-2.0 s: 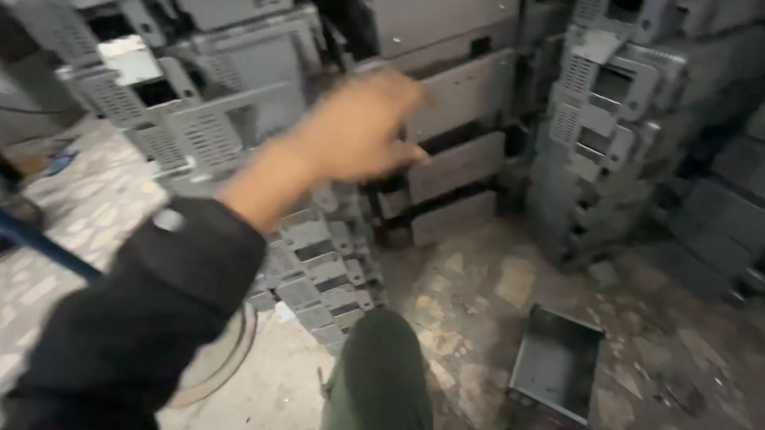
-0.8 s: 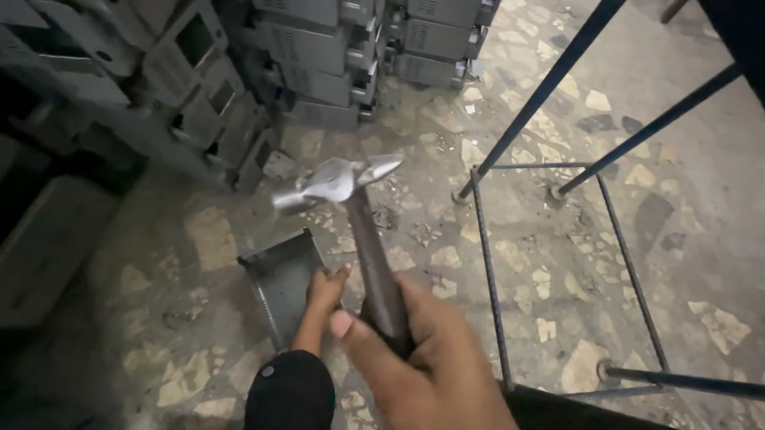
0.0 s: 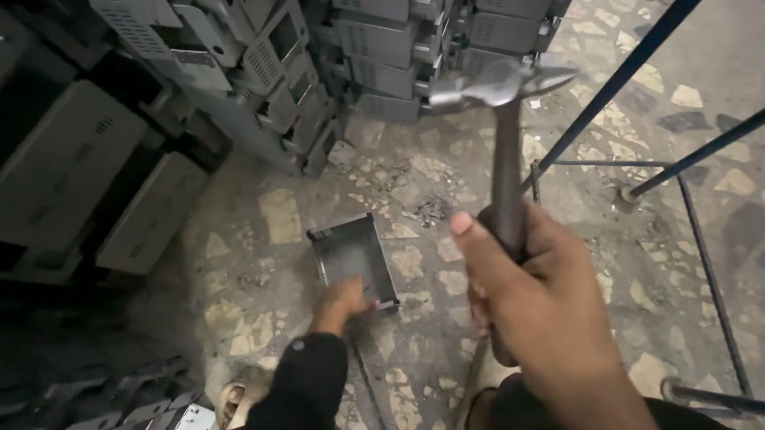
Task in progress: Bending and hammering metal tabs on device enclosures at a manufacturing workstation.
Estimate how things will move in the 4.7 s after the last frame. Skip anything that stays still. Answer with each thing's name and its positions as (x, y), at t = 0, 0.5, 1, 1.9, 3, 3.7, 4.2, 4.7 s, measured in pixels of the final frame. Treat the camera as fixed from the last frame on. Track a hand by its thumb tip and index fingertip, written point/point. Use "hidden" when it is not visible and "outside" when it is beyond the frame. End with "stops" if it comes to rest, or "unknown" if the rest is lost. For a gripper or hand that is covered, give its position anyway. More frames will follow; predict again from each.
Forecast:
metal hammer with dark handle: (508, 173) (531, 178) (445, 214) (462, 211) (424, 247) (465, 214) (459, 216) (423, 253)
gray vented metal enclosure: (353, 263) (357, 253) (278, 283) (222, 310) (215, 312) (227, 318) (227, 321) (217, 315)
left hand: (377, 294)/(360, 287) (373, 283)/(356, 269) (246, 241)/(272, 247) (181, 271)/(230, 273) (168, 275)/(220, 264) (182, 282)/(225, 275) (186, 279)/(223, 284) (186, 275)/(217, 281)
right hand: (462, 231)/(468, 254) (482, 229)/(486, 255) (431, 288)/(447, 257) (411, 300)/(442, 177) (381, 322)/(430, 190) (448, 305)/(449, 170) (436, 301)/(485, 178) (426, 299)/(425, 219)

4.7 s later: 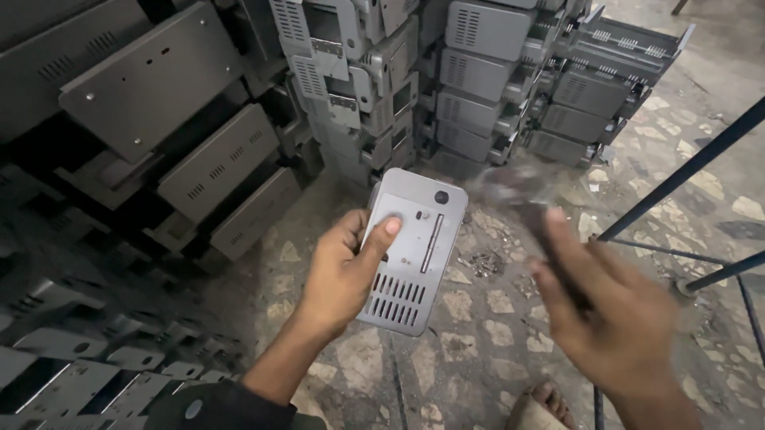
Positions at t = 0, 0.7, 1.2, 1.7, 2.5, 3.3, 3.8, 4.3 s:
metal hammer with dark handle: (544, 236) (520, 231) (564, 212) (543, 225) (460, 280) (487, 277) (468, 272) (500, 306)
gray vented metal enclosure: (409, 251) (409, 249) (404, 247) (407, 244) (367, 228) stops
left hand: (391, 226)/(394, 240) (393, 225)/(394, 232) (387, 223)/(391, 229) (386, 219)/(389, 233) (303, 205)/(322, 226) (302, 205)/(323, 224) (297, 203)/(315, 224) (305, 205)/(329, 217)
right hand: (536, 270)/(553, 213) (521, 268)/(538, 210) (542, 258)/(574, 191) (511, 265)/(552, 200) (454, 314)/(460, 252) (464, 309)/(479, 251) (461, 308)/(466, 246) (478, 318)/(481, 298)

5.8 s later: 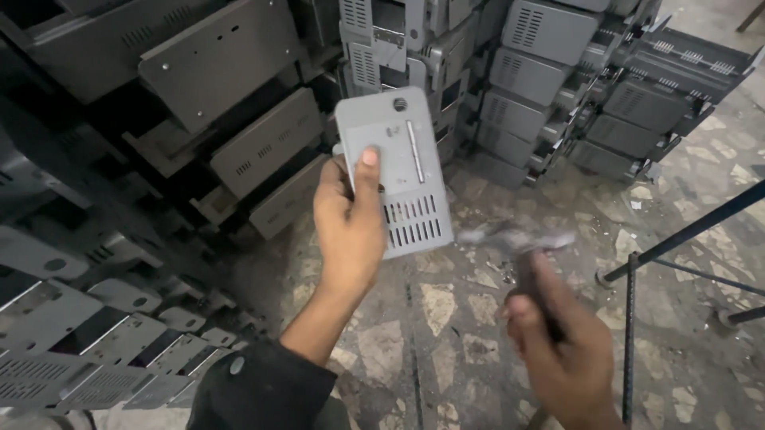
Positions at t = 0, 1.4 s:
metal hammer with dark handle: (528, 281) (560, 282)
gray vented metal enclosure: (394, 173) (409, 194)
left hand: (365, 159)/(375, 168) (370, 176)/(389, 188)
right hand: (523, 307)/(535, 259) (546, 315)/(573, 255)

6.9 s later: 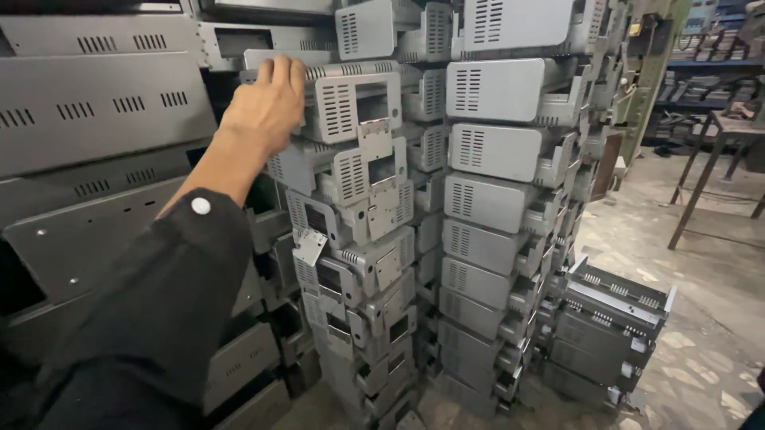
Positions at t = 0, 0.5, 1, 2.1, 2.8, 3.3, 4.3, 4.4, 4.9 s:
gray vented metal enclosure: (325, 81) (332, 10) (487, 337) outside outside outside outside outside outside
left hand: (274, 114)/(289, 61) (260, 96)/outside (422, 404)/(380, 323) outside outside outside outside outside outside

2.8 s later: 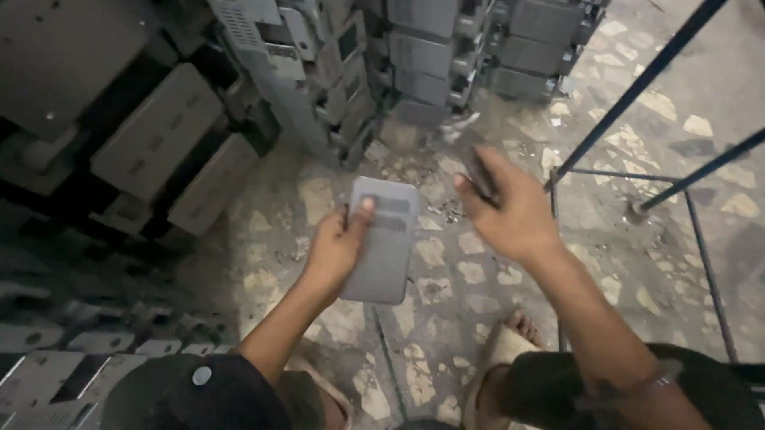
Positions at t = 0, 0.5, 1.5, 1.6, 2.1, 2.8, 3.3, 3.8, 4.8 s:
metal hammer with dark handle: (478, 173) (492, 168) (471, 192) (486, 181) (446, 212) (471, 213) (413, 228) (410, 233) (480, 184)
gray vented metal enclosure: (380, 241) (370, 233) (368, 226) (369, 228) (328, 199) (310, 186) (312, 196) (309, 199) (290, 182)
left hand: (370, 204)/(370, 232) (348, 187)/(359, 218) (341, 179)/(351, 218) (343, 183)/(354, 218) (252, 172)/(277, 195) (232, 166)/(264, 183) (241, 176)/(274, 179) (236, 179)/(270, 181) (210, 161)/(248, 178)
right hand: (452, 189)/(465, 163) (476, 168)/(491, 137) (451, 188)/(460, 165) (472, 180)/(487, 150) (434, 222)/(441, 170) (446, 234)/(455, 201) (398, 247)/(409, 204) (401, 244)/(401, 212) (462, 199)/(462, 145)

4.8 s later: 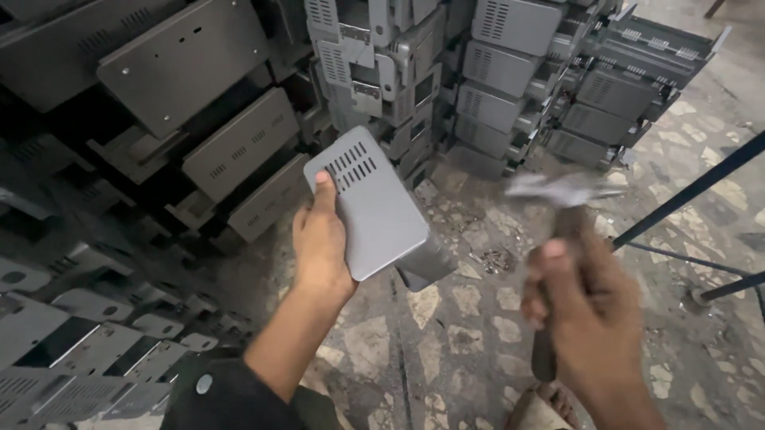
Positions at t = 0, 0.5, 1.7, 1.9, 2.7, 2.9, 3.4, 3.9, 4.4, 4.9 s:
metal hammer with dark handle: (565, 245) (586, 245) (548, 270) (540, 273) (534, 268) (488, 265) (598, 276) (495, 320) (647, 291) (509, 331)
gray vented metal enclosure: (375, 209) (375, 201) (374, 200) (366, 189) (360, 189) (367, 194) (446, 232) (430, 296) (586, 206) (402, 229)
left hand: (316, 180)/(337, 198) (319, 175)/(345, 185) (328, 171)/(348, 184) (346, 164)/(345, 166) (339, 164)/(338, 165) (350, 169)/(348, 173) (439, 294)/(394, 266) (414, 215)/(409, 254) (416, 221)/(437, 233) (359, 192)/(371, 205)
right hand: (547, 256)/(550, 205) (567, 257)/(596, 196) (523, 286)/(532, 263) (523, 291)/(543, 252) (510, 286)/(521, 260) (484, 289)/(495, 252) (567, 261)/(558, 257) (475, 331)/(455, 325) (598, 296)/(632, 225) (494, 282)/(486, 287)

